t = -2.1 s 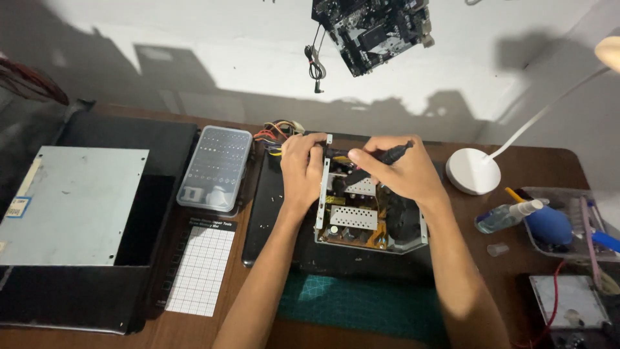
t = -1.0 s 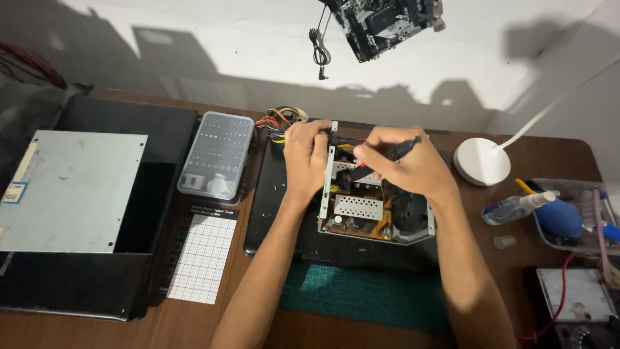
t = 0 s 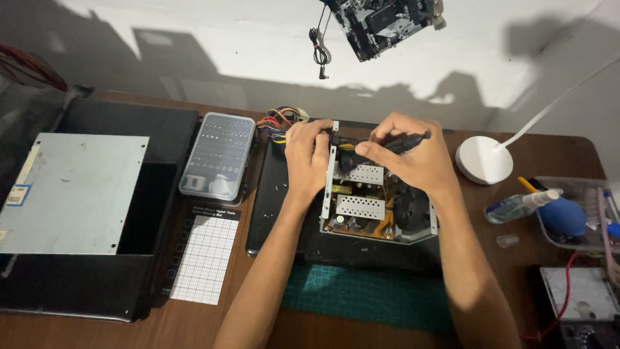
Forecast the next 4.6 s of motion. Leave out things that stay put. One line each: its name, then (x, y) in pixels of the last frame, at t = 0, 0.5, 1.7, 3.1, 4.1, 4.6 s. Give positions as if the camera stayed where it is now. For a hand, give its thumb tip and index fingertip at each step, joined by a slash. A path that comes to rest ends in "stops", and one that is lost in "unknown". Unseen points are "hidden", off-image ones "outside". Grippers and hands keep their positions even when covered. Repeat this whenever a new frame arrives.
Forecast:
right hand: (359, 141)/(375, 148) (365, 136)/(379, 157) (353, 145)/(361, 156) (365, 129)/(391, 159) (353, 132)/(376, 151) (355, 142)/(373, 154)

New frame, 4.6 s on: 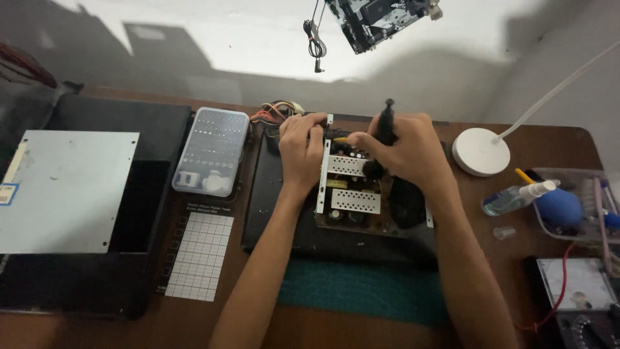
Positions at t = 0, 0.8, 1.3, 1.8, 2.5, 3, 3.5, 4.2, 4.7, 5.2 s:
black pen-style cleaning brush: (383, 137) (385, 135) (381, 135) (380, 131) (412, 130) (442, 126) (500, 138) (573, 171) hidden hidden
left hand: (314, 123)/(328, 118) (313, 124)/(327, 119) (314, 126)/(327, 119) (315, 120)/(328, 109) (407, 153)/(411, 117) (435, 148)/(438, 119) (473, 153)/(487, 132) (558, 172)/(560, 168) (588, 200)/(582, 217) (564, 218)/(557, 235)
right hand: (349, 135)/(368, 147) (347, 139)/(368, 145) (348, 145)/(365, 139) (352, 137)/(367, 141) (401, 131)/(422, 91) (436, 115)/(465, 88) (498, 142)/(501, 120) (567, 174)/(573, 160) (608, 219)/(590, 196) (569, 224)/(565, 215)

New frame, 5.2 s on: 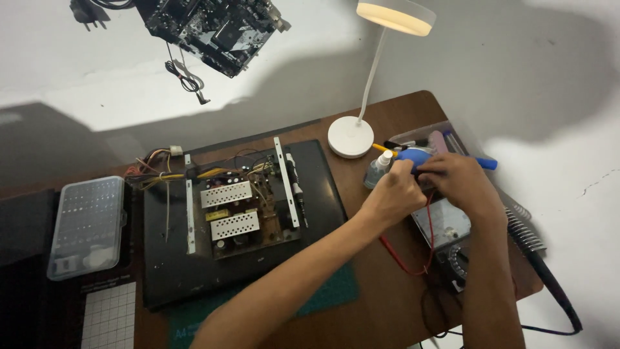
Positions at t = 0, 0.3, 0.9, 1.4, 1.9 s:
blue rubber air blower with orange nozzle: (414, 160) (415, 161) (413, 159) (424, 141) (392, 127)
left hand: (407, 178)/(410, 193) (399, 184)/(406, 199) (398, 187)/(405, 202) (403, 190)/(407, 206) (402, 210)/(395, 209)
right hand: (424, 177)/(419, 171) (410, 167)/(410, 146) (403, 172)/(400, 149) (412, 149)/(417, 123) (379, 139)/(377, 105)

